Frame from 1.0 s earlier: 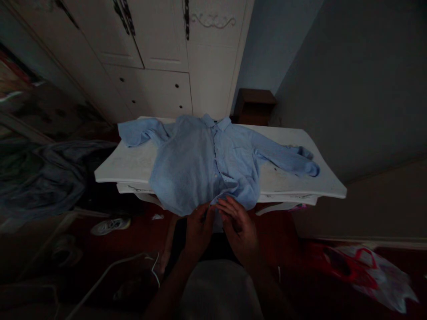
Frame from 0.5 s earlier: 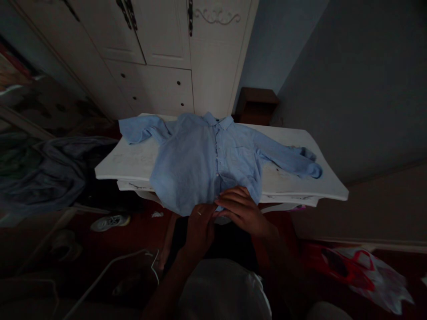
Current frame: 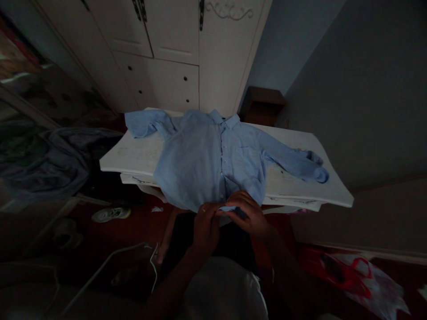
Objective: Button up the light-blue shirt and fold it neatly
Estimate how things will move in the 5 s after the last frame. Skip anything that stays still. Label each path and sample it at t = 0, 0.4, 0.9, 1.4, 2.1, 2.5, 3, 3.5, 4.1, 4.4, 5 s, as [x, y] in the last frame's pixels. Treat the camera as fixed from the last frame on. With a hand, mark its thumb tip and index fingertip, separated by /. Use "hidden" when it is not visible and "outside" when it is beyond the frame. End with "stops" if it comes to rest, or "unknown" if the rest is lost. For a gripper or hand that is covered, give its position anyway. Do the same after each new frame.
left hand: [219, 211]/[227, 208] [218, 205]/[223, 210] [220, 209]/[225, 209] [215, 218]/[226, 207] [220, 219]/[227, 212] [217, 214]/[225, 213] [221, 209]/[224, 211] [222, 208]/[225, 208] [219, 213]/[223, 215] [218, 219]/[225, 221] [217, 217]/[224, 219]
right hand: [226, 213]/[223, 207] [223, 210]/[222, 204] [227, 211]/[222, 207] [227, 215]/[224, 212] [229, 216]/[226, 214] [229, 217]/[226, 214] [230, 209]/[227, 210] [229, 206]/[226, 207] [227, 218]/[225, 214] [229, 222]/[225, 222] [229, 220]/[223, 219]

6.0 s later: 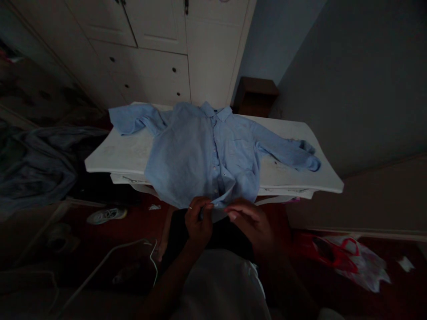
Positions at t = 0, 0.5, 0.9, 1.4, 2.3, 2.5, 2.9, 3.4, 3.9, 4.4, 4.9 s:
light-blue button-up shirt: [207, 154] [206, 153] [206, 153] [206, 154] [206, 155] [206, 155] [207, 155] [206, 156] [208, 160] [207, 163] [205, 158]
left hand: [210, 204]/[213, 206] [214, 211]/[218, 209] [215, 210]/[217, 209] [215, 210]/[214, 204] [214, 209]/[211, 208] [214, 212]/[211, 205] [206, 208]/[203, 201] [182, 192]/[160, 185] [157, 182]/[151, 184] [142, 185]/[140, 181] [193, 197]/[195, 194]
right hand: [231, 212]/[225, 210] [221, 210]/[219, 213] [221, 209]/[220, 213] [221, 211]/[219, 215] [221, 213]/[220, 218] [221, 213]/[219, 218] [235, 210]/[235, 211] [240, 204]/[242, 197] [255, 206]/[254, 209] [259, 208]/[258, 207] [271, 198]/[270, 209]

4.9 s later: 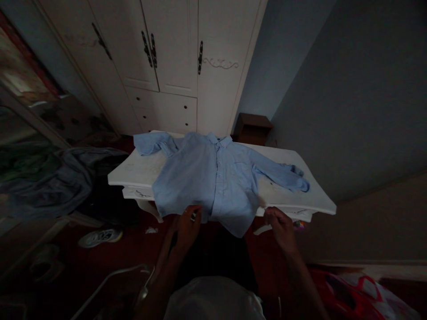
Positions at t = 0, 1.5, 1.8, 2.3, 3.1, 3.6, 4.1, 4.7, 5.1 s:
left hand: [198, 211]/[200, 209] [232, 223]/[231, 225] [229, 220]/[228, 215] [217, 221]/[218, 223] [211, 220]/[211, 225] [213, 224]/[218, 223] [215, 225]/[218, 229] [209, 241]/[215, 246] [202, 242]/[208, 246]
right hand: [267, 211]/[267, 223] [236, 218]/[231, 233] [235, 215]/[229, 231] [223, 215]/[222, 235] [216, 216]/[216, 234] [218, 219]/[220, 235] [221, 221]/[221, 235] [214, 235]/[217, 251] [207, 238]/[210, 253]

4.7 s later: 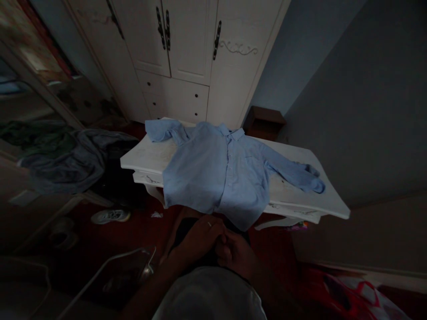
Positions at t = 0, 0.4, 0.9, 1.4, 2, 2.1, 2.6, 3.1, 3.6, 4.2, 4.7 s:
left hand: [217, 230]/[222, 236] [210, 231]/[216, 235] [211, 221]/[213, 221] [216, 225]/[219, 226] [220, 228]/[222, 232] [215, 222]/[218, 222] [217, 205]/[219, 201] [227, 212]/[228, 210] [223, 209]/[220, 202] [224, 198]/[223, 197] [224, 202]/[224, 199]
right hand: [222, 226]/[224, 241] [215, 227]/[217, 242] [216, 220]/[217, 237] [221, 219]/[218, 234] [225, 227]/[223, 239] [226, 224]/[222, 234] [234, 211]/[231, 219] [232, 207]/[233, 206] [230, 202]/[230, 209] [233, 201]/[230, 207] [232, 202]/[229, 206]

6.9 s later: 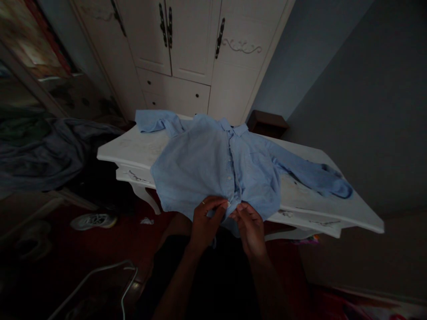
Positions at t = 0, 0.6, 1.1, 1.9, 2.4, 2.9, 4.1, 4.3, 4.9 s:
left hand: [226, 204]/[229, 204] [232, 213]/[229, 202] [224, 207]/[227, 202] [219, 205]/[225, 201] [221, 208]/[228, 202] [224, 208]/[231, 203] [224, 203]/[230, 199] stops
right hand: [239, 206]/[234, 209] [235, 208]/[232, 206] [233, 210]/[231, 199] [222, 209]/[215, 198] [231, 202]/[226, 204] [235, 202]/[228, 203] [235, 202]/[228, 201] stops

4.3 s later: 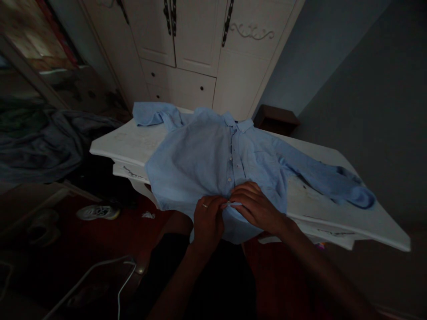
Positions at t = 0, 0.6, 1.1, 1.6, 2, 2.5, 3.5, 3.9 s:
left hand: [221, 205]/[229, 202] [220, 208]/[229, 203] [219, 209]/[228, 206] [220, 208]/[226, 205] [221, 210]/[225, 206] [221, 216]/[227, 210] [222, 212]/[215, 201] [221, 209]/[212, 204]
right hand: [232, 207]/[227, 204] [235, 207]/[228, 204] [236, 208]/[228, 207] [238, 207]/[231, 198] [232, 218]/[225, 215] [228, 213]/[227, 213] stops

